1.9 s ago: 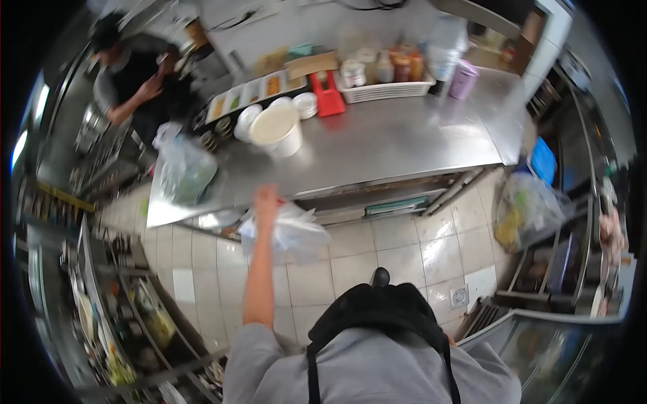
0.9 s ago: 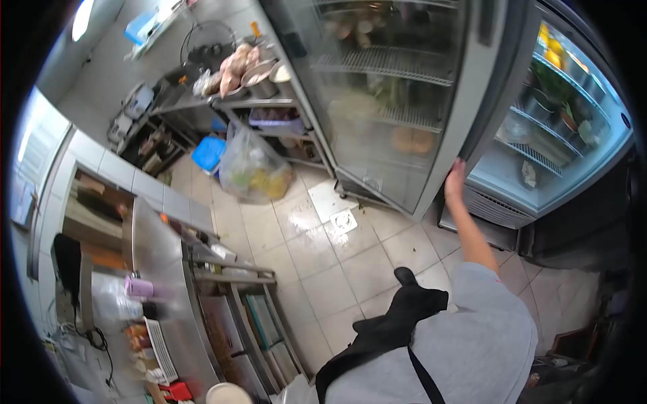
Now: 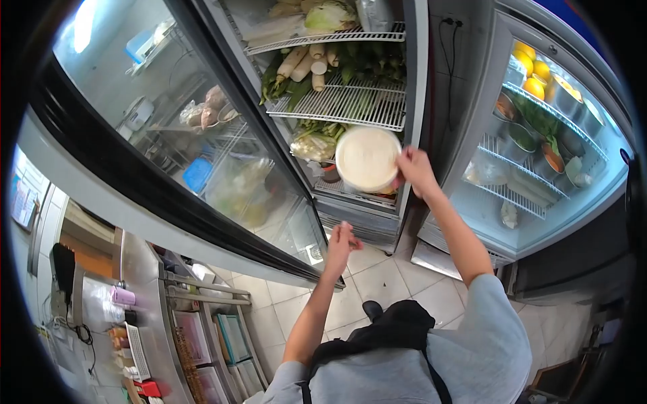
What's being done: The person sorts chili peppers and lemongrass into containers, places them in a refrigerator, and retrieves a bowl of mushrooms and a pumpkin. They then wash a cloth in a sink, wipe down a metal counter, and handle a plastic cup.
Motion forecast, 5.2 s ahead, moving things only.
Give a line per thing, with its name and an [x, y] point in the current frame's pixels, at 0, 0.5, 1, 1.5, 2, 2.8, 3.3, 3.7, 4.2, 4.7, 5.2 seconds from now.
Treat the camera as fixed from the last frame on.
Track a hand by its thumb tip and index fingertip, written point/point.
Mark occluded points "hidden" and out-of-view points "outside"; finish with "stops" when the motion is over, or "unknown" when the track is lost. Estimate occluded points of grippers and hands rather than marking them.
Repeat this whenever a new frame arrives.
white lidded plastic tub: [369, 159] [369, 94] hidden hidden hidden hidden hidden hidden hidden hidden hidden
brown paper napkin: hidden hidden hidden hidden hidden hidden hidden [112, 383] [142, 218] [192, 161] [238, 183]
left hand: [346, 225]/[353, 229] [293, 343]/[300, 343] outside outside outside [149, 305]/[152, 298] [117, 377]/[113, 376] [107, 370]/[105, 376] [132, 218]/[133, 216] [154, 204]/[158, 206] [145, 194]/[147, 197]
right hand: [397, 158]/[401, 162] [384, 118]/[381, 114] [317, 306]/[319, 301] [322, 306]/[325, 302] [197, 307]/[205, 307] [155, 302]/[152, 300] [186, 245]/[191, 245] [168, 246]/[170, 244] [139, 224]/[139, 221] [192, 166]/[193, 165] [236, 188]/[241, 187]

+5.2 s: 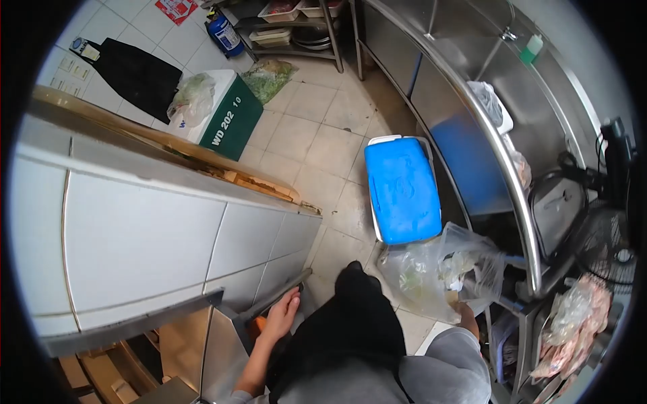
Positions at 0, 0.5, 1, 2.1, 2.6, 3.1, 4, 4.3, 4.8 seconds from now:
brown paper napkin: [452, 299] [462, 279] hidden hidden hidden hidden hidden hidden hidden
tan cleaning cloth: hidden outside outside [451, 10] [475, 28] [494, 32] [463, 25] [452, 27] [459, 40]
left hand: [297, 298]/[297, 289] [320, 177]/[318, 176] [316, 51]/[316, 53] outside [482, 16]/[481, 19] [474, 18]/[473, 29] [468, 17]/[468, 18] [465, 25]/[465, 28] [473, 33]/[474, 36]
right hand: [445, 306]/[448, 302] [477, 277]/[485, 278] [454, 126]/[452, 132] [517, 32]/[520, 29] [484, 20]/[481, 21] [484, 24]/[486, 27] [467, 15]/[472, 20] [471, 15]/[475, 21] [513, 36]/[518, 45]

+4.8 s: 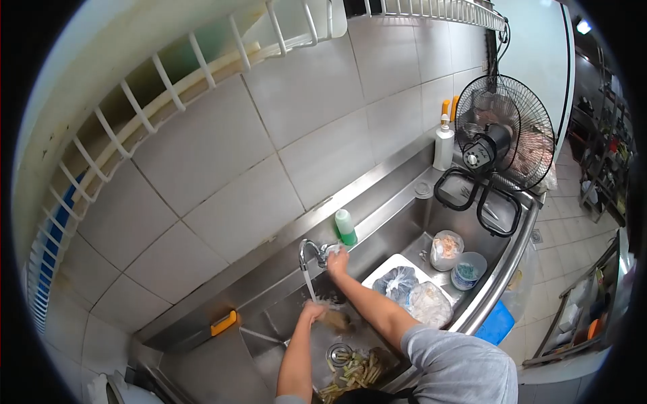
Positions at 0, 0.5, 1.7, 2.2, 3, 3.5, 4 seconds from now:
tan cleaning cloth: [335, 319] [328, 317] [326, 363] [343, 363] [525, 321] [598, 277] hidden
left hand: [327, 302]/[327, 300] [317, 293]/[321, 295] [313, 355]/[318, 349] [371, 370]/[365, 367] [529, 339]/[526, 334] [576, 268]/[572, 272] [624, 260]/[623, 274]
right hand: [330, 250]/[339, 245] [316, 234]/[319, 232] [326, 349]/[328, 345] [328, 359]/[329, 361] [516, 310]/[512, 315] [615, 265]/[610, 268] unknown

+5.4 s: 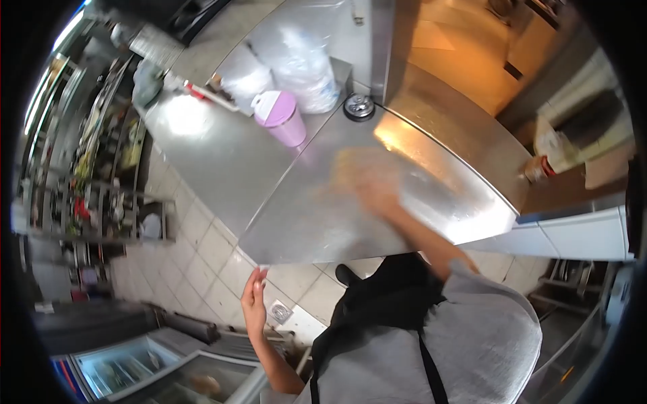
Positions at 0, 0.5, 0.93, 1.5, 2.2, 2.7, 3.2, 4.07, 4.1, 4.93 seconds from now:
tan cleaning cloth: [359, 172] [427, 85] [492, 123] [516, 177] [392, 158] [392, 158] [393, 155] hidden hidden [382, 150]
pink tumbler with flip lid: [281, 118] [281, 118] [281, 118] [281, 118] [310, 178] [322, 203] [348, 199] outside outside [318, 382]
left hand: [257, 280]/[257, 268] [283, 219]/[281, 208] [276, 196]/[270, 189] [304, 139]/[264, 127] [343, 186]/[298, 174] [347, 225]/[315, 183] [359, 230]/[318, 190] outside outside [277, 348]/[183, 349]
right hand: [364, 184]/[364, 168] [415, 83]/[419, 73] [472, 116]/[482, 112] [504, 177]/[514, 166] [308, 169]/[311, 141] [313, 190]/[302, 183] [384, 157]/[388, 138] [380, 160]/[382, 138] [380, 160]/[382, 138] [385, 140]/[384, 125]

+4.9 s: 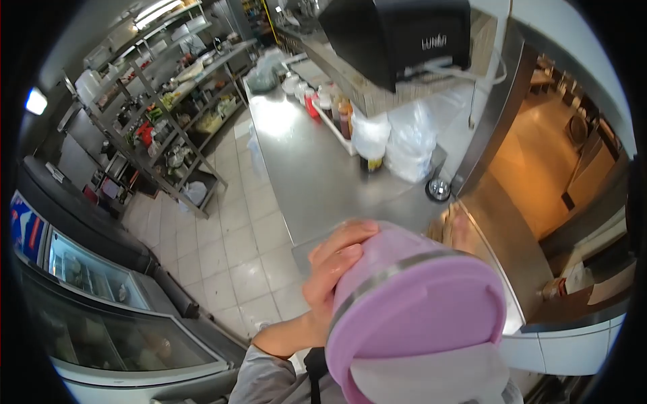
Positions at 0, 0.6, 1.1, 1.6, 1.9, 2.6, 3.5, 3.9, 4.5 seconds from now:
tan cleaning cloth: [447, 228] [445, 200] [420, 221] [345, 263] [475, 292] [346, 205] [263, 141] [287, 119] [253, 105]
pink tumbler with flip lid: [414, 318] [409, 269] [303, 290] [356, 191] [421, 193] stops
left hand: [394, 291]/[352, 257] [404, 290]/[392, 249] [324, 303]/[289, 285] [375, 213]/[346, 188] [432, 211]/[413, 186] [291, 238]/[285, 218] [202, 191]/[202, 185] [204, 163]/[204, 160] [243, 72]/[243, 68]
right hand: [455, 220]/[456, 210] [408, 238]/[401, 212] [398, 226]/[409, 210] [333, 274]/[332, 253] [468, 303]/[486, 282] [333, 207]/[349, 186] [264, 153]/[267, 139] [279, 120]/[293, 112] [248, 115]/[253, 107]

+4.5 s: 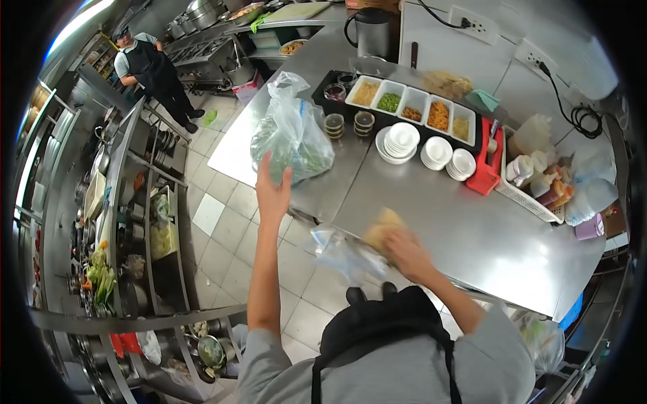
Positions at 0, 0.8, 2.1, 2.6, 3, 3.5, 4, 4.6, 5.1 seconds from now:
tan cleaning cloth: [387, 233] [362, 169] [259, 134] [297, 94] [226, 146] [288, 183] [439, 231] [548, 269] [570, 272]
clear plastic bag of green vegetables: [291, 136] [262, 138] [170, 184] [156, 201] [156, 187] [184, 151] [306, 167] [504, 249] [554, 244]
left hand: [293, 167]/[271, 152] [239, 114]/[238, 120] [139, 166]/[139, 173] [128, 180]/[128, 194] [125, 170]/[125, 178] [160, 126]/[162, 133] [272, 119]/[269, 119] [518, 203]/[508, 179] [561, 216]/[559, 203]
right hand: [396, 256]/[388, 236] [362, 177]/[371, 155] [252, 150]/[258, 135] [287, 89]/[300, 78] [214, 148]/[225, 144] [288, 206]/[275, 189] [424, 242]/[434, 230] [539, 269]/[546, 261] [564, 266]/[571, 269]

